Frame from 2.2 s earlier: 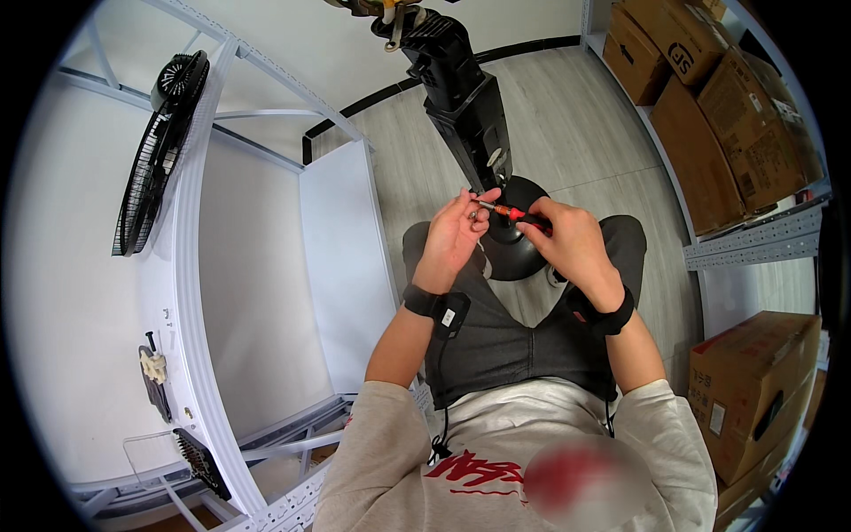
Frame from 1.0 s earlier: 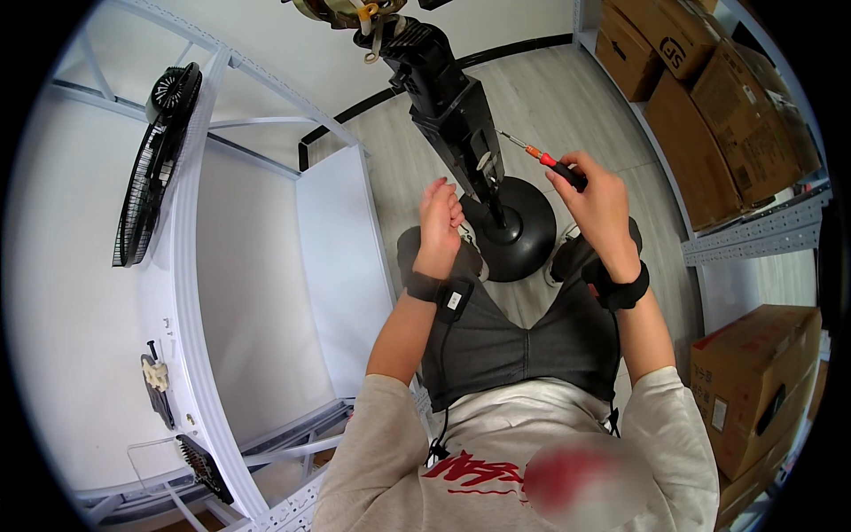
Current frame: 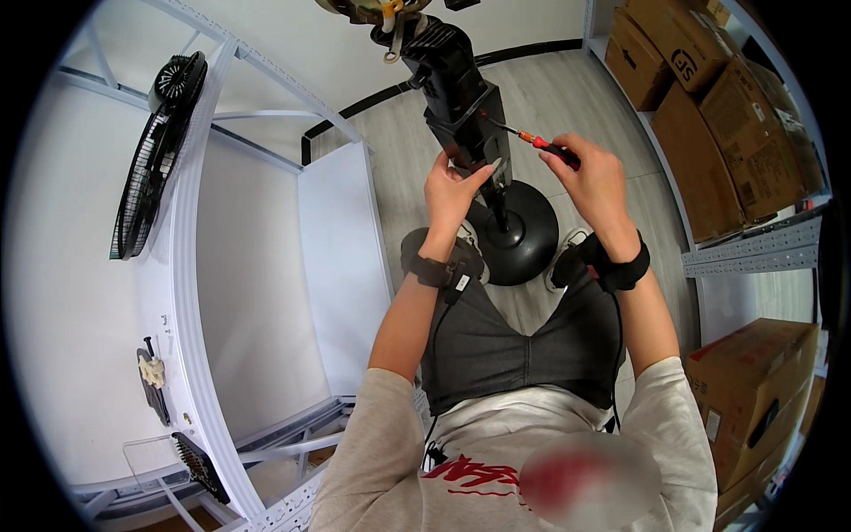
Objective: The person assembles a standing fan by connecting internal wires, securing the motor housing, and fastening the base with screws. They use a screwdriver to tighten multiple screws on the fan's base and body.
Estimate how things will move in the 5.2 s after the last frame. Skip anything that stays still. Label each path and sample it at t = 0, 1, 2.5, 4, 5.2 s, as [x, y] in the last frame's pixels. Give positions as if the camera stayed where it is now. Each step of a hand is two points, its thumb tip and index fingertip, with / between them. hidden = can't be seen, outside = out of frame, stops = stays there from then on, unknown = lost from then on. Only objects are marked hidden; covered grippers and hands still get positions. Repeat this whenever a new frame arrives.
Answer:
red and black screwdriver: [539, 142] [536, 146] [537, 144] [514, 225] [516, 231]
left hand: [489, 169]/[466, 158] [488, 169]/[464, 156] [490, 169]/[460, 153] [459, 209]/[463, 199] [458, 201]/[471, 215]
right hand: [546, 154]/[556, 146] [543, 157]/[559, 157] [541, 154]/[560, 158] [523, 236]/[541, 231] [521, 242]/[540, 235]

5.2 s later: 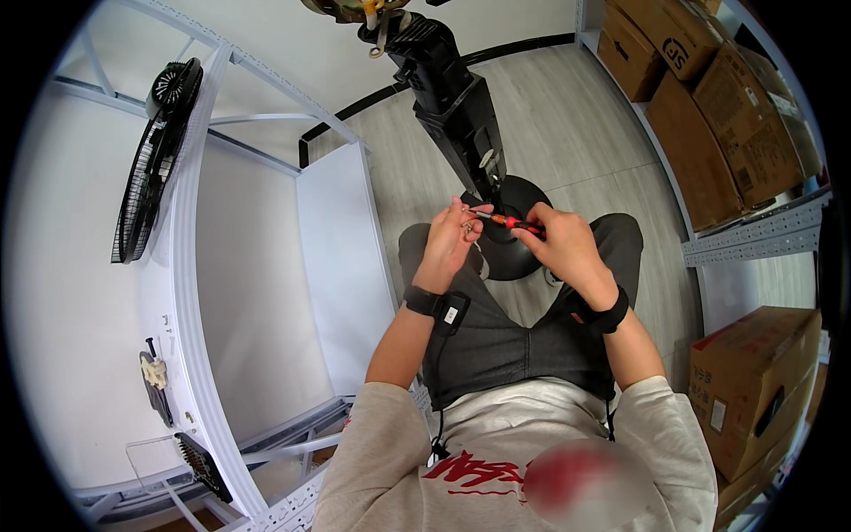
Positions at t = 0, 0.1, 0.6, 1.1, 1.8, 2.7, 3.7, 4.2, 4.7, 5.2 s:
red and black screwdriver: [511, 222] [510, 221] [507, 221] [521, 215] [510, 204] [504, 200] stops
handful of small metal screws: [467, 227] [468, 227] [470, 229] hidden hidden [459, 196] stops
left hand: [453, 194]/[466, 208] [454, 193]/[469, 208] [456, 193]/[472, 208] [474, 190]/[491, 195] [475, 189]/[484, 190] [456, 181]/[456, 160] stops
right hand: [516, 232]/[535, 224] [516, 231]/[535, 224] [514, 233]/[527, 220] [525, 224]/[537, 221] [512, 211]/[525, 213] [510, 212]/[524, 205] [510, 203]/[523, 210] stops

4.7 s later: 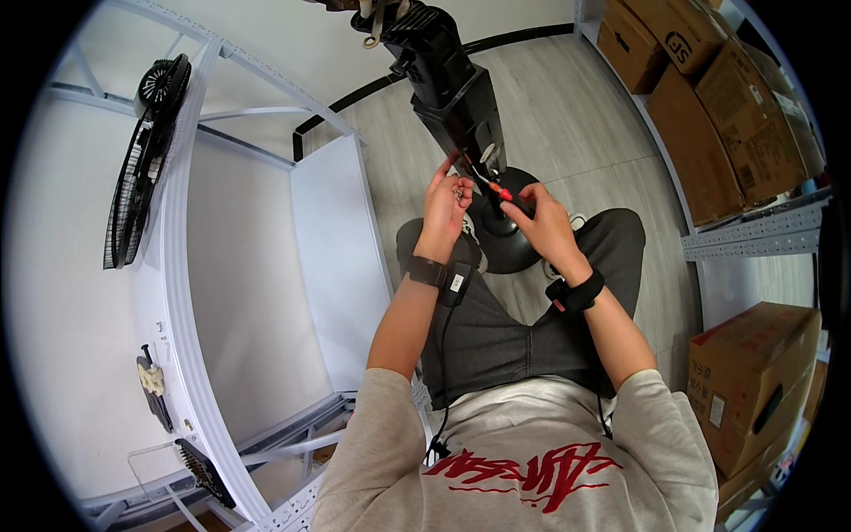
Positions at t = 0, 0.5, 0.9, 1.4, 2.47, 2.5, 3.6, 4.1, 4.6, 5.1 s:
red and black screwdriver: [505, 194] [505, 193] [505, 192] [504, 191] [503, 192] [503, 193] [518, 218] [523, 214] [524, 214] [531, 216]
handful of small metal screws: [457, 193] [457, 192] [457, 192] [458, 192] [466, 200] [466, 200] [473, 213] [474, 217] hidden hidden
left hand: [457, 177]/[456, 154] [458, 178]/[455, 154] [458, 178]/[456, 154] [458, 178]/[456, 154] [465, 183]/[458, 163] [464, 184]/[459, 166] [474, 196]/[479, 188] [475, 190]/[488, 188] [476, 194]/[488, 189] [486, 205]/[497, 206]
right hand: [512, 199]/[522, 200] [513, 198]/[524, 203] [513, 198]/[523, 198] [510, 200]/[522, 199] [510, 201]/[520, 195] [510, 200]/[519, 195] [525, 230]/[537, 221] [532, 226]/[543, 219] [534, 227]/[544, 218] [542, 227]/[548, 213]

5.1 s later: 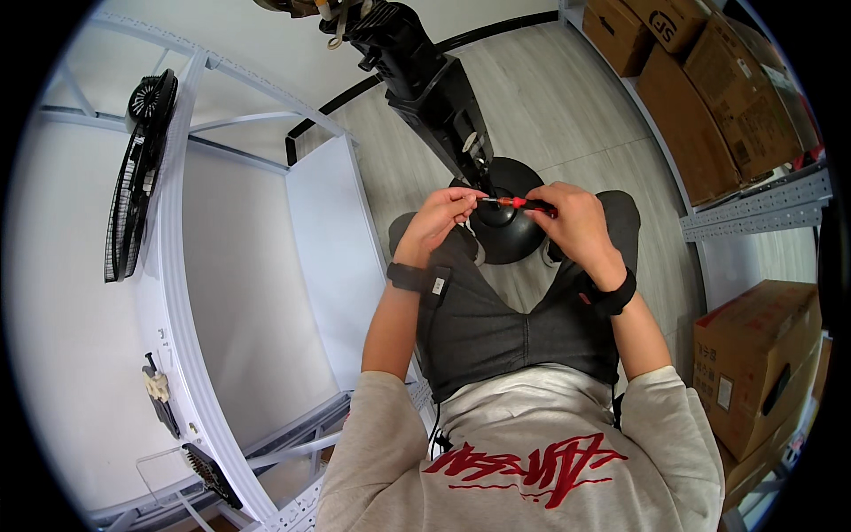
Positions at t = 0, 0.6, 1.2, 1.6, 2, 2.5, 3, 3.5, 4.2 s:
red and black screwdriver: [517, 202] [521, 193] [533, 162] [526, 155] [519, 151] stops
left hand: [473, 195]/[485, 196] [457, 179]/[474, 172] [457, 187]/[464, 176] [436, 178]/[448, 177] [435, 180]/[450, 176] [435, 182]/[449, 177] [435, 188]/[455, 183] [439, 187]/[460, 183] [439, 189]/[462, 181]
right hand: [530, 213]/[535, 198] [530, 204]/[538, 192] [541, 172]/[549, 167] [534, 165]/[541, 160] [526, 161]/[534, 155] stops

